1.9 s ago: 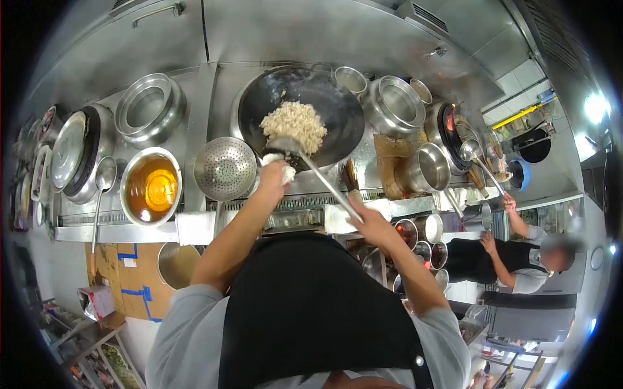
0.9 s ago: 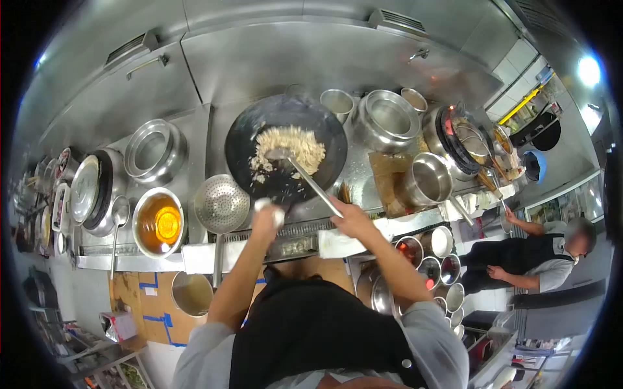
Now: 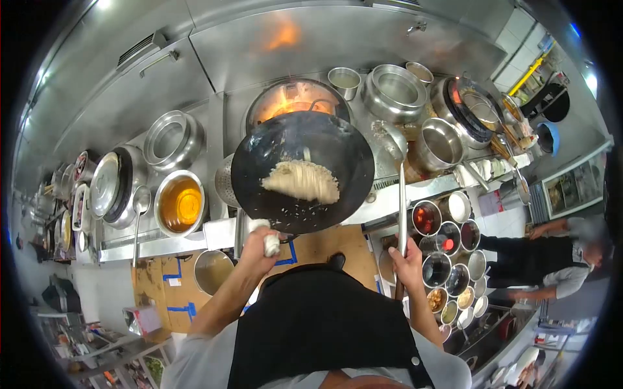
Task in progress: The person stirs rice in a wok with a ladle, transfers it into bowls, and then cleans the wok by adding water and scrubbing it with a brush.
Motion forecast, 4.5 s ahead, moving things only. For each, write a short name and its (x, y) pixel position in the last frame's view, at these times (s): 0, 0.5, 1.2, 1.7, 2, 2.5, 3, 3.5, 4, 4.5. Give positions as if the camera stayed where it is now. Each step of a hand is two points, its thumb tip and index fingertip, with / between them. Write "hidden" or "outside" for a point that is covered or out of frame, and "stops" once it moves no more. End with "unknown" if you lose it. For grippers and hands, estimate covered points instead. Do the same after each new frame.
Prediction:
black wok: (303, 172) (273, 234) (311, 310) (307, 383) outside outside outside outside outside outside
steel ladle with wooden handle: (402, 199) (354, 278) (335, 368) outside outside outside outside outside outside outside
small white cloth: (267, 238) (225, 281) (259, 315) (258, 377) outside outside outside outside outside outside
left hand: (271, 230)/(271, 230) (232, 277)/(233, 276) (265, 317)/(265, 315) (264, 380)/(264, 378) outside outside outside outside outside outside
right hand: (392, 250)/(395, 239) (326, 321)/(334, 311) (318, 386)/(337, 373) outside outside outside outside outside outside outside

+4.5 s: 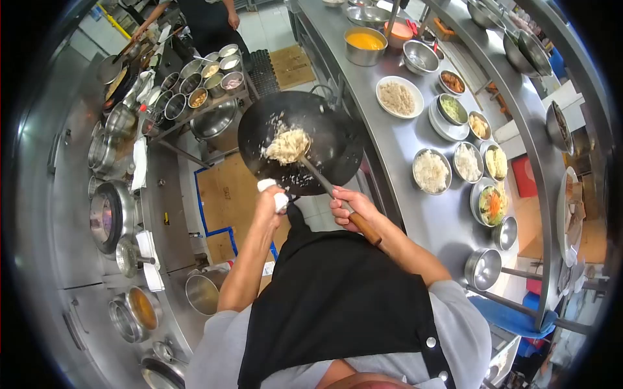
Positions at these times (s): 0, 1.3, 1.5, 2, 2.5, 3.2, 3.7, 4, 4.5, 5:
black wok: (301, 144) (322, 80) (318, 74) (302, 46) (290, 52) (290, 52) (292, 43) (301, 35) (327, 29) (339, 35)
steel ladle with wooden handle: (322, 182) (418, 96) (373, 101) (313, 57) (323, 50) (320, 53) (344, 92) (334, 89) (370, 64) (392, 57)
small white cloth: (274, 194) (277, 120) (277, 117) (261, 88) (252, 95) (251, 96) (250, 83) (261, 77) (293, 75) (318, 81)
left hand: (280, 188)/(278, 189) (283, 115)/(282, 116) (283, 111)/(282, 112) (267, 83)/(266, 83) (258, 90)/(257, 90) (256, 91)/(255, 90) (256, 79)/(256, 79) (266, 72)/(264, 72) (298, 69)/(294, 66) (323, 76)/(316, 74)
right hand: (335, 194)/(330, 189) (407, 122)/(425, 108) (368, 141)/(380, 131) (319, 89)/(326, 73) (328, 96)/(336, 75) (328, 80)/(335, 64) (363, 126)/(365, 106) (345, 122)/(349, 104) (383, 97)/(386, 81) (412, 86)/(410, 70)

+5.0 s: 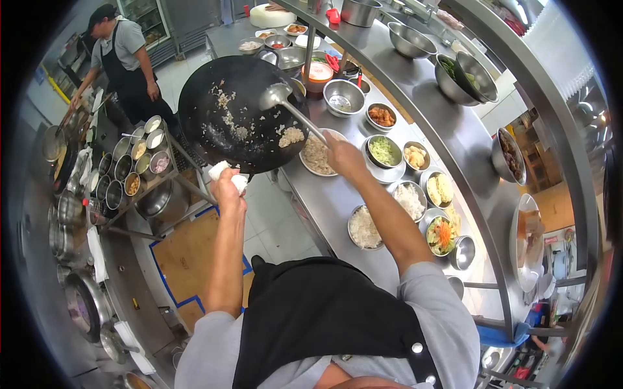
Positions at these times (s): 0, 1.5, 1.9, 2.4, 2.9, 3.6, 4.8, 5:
black wok: (243, 115) (153, 251) (88, 303) (72, 318) (59, 310) (67, 315) stops
steel ladle with wooden handle: (306, 123) (194, 247) (102, 270) (57, 269) (55, 275) (58, 275) (52, 268) (56, 276)
small white cloth: (231, 177) (164, 313) (119, 342) (97, 339) (79, 324) (83, 321) (86, 321) (92, 326)
left hand: (234, 171)/(227, 168) (162, 306)/(163, 307) (115, 337)/(117, 339) (93, 336)/(96, 337) (77, 323)/(79, 325) (79, 322)/(82, 321) (82, 322)/(86, 321) (88, 324)/(91, 324)
right hand: (332, 151)/(328, 132) (217, 269)/(220, 261) (119, 285)/(120, 280) (68, 267)/(64, 261) (55, 275)/(57, 275) (57, 265)/(60, 267) (53, 258)/(54, 264) (55, 264)/(58, 268)

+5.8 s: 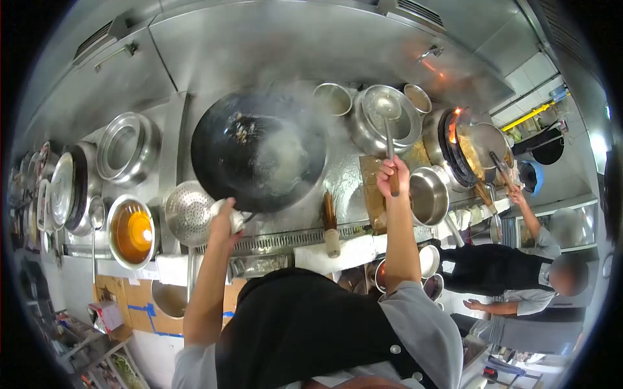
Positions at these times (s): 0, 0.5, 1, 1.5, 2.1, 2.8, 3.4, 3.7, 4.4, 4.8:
steel ladle with wooden handle: (390, 142) (323, 205) (399, 82) (397, 130) (366, 169) (399, 140) (382, 153) (298, 204) (228, 217) (228, 208)
small white cloth: (230, 216) (231, 226) (224, 278) (233, 249) (232, 219) (207, 285) (214, 254) (239, 247) (223, 245) (233, 245)
bamboo wok brush: (330, 225) (330, 225) (330, 225) (330, 225) (330, 225) (330, 225) (330, 225) (328, 231) (325, 244) (283, 163)
left hand: (229, 201)/(235, 206) (226, 210)/(235, 217) (225, 271)/(226, 267) (214, 235)/(234, 238) (231, 207)/(236, 210) (209, 277)/(208, 274) (223, 266)/(215, 250) (230, 231)/(253, 228) (218, 232)/(233, 233) (236, 236)/(247, 236)
right hand: (396, 155)/(391, 156) (346, 232)/(342, 241) (393, 90)/(392, 92) (389, 138)/(389, 137) (383, 188)/(377, 202) (386, 152)/(387, 152) (389, 175)/(388, 180) (304, 218)/(304, 222) (329, 260)/(334, 239) (280, 166)/(280, 158)

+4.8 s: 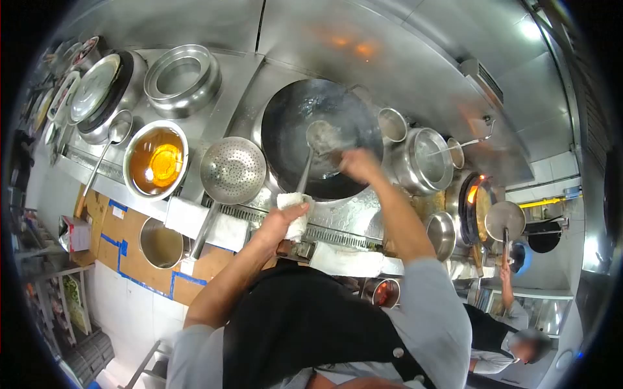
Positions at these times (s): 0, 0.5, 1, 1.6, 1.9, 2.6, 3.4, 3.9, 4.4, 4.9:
steel ladle with wooden handle: (305, 177) (307, 179) (303, 176) (301, 173) (297, 168) (292, 160) (268, 162) (269, 164) (269, 160) (275, 163)
small white cloth: (294, 214) (282, 206) (283, 208) (285, 208) (284, 204) (272, 205) (243, 208) (242, 211) (238, 202) (251, 207)
bamboo wok brush: (343, 160) (332, 118) (349, 104) (324, 118) (327, 127) (330, 155) (356, 140) (361, 146) (359, 139) (362, 147)
left hand: (305, 206)/(309, 210) (281, 190)/(300, 196) (285, 194)/(295, 199) (288, 195)/(296, 201) (294, 198)/(297, 200) (284, 210)/(278, 204) (236, 210)/(242, 201) (240, 213)/(244, 199) (246, 214)/(244, 194) (243, 203)/(246, 199)
right hand: (345, 162)/(346, 155) (339, 132)/(339, 128) (348, 121)/(350, 118) (331, 136)/(331, 130) (330, 143)/(332, 137) (339, 159)/(340, 157) (364, 159)/(364, 155) (369, 161)/(369, 155) (368, 150)/(368, 145) (371, 155)/(369, 154)

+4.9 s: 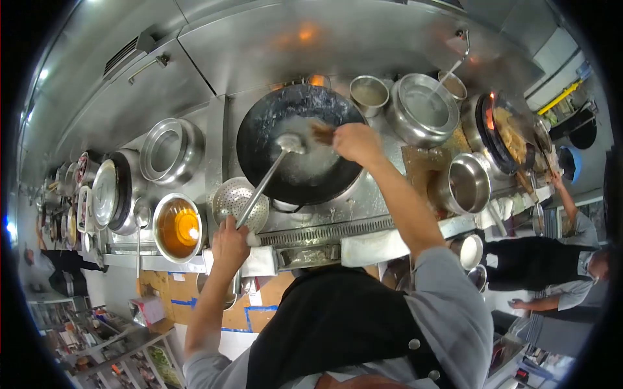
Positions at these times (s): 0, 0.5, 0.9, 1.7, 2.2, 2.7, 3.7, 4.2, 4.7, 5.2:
steel ladle with wooden handle: (258, 191) (231, 220) (249, 246) (242, 246) stops
small white cloth: (250, 238) (249, 274) (261, 287) (278, 205) (272, 205) (275, 207) (277, 208) (241, 203) (227, 192) (228, 193)
bamboo wok brush: (331, 135) (308, 185) (291, 189) (279, 148) (282, 147) (296, 139) (367, 122) (413, 253) (422, 266) (417, 221)
left hand: (241, 238)/(243, 233) (255, 278)/(245, 273) (270, 291)/(261, 287) (281, 196)/(277, 197) (276, 195)/(273, 198) (283, 203)/(274, 198) (281, 199)/(283, 199) (246, 194)/(243, 194) (233, 189)/(234, 189) (235, 194)/(229, 185)
right hand: (339, 140)/(340, 139) (320, 180)/(322, 176) (302, 194)/(307, 183) (289, 160)/(293, 157) (295, 160)/(296, 159) (307, 149)/(310, 148) (379, 143)/(389, 129) (412, 272)/(422, 262) (421, 285)/(429, 277) (421, 237)/(427, 225)

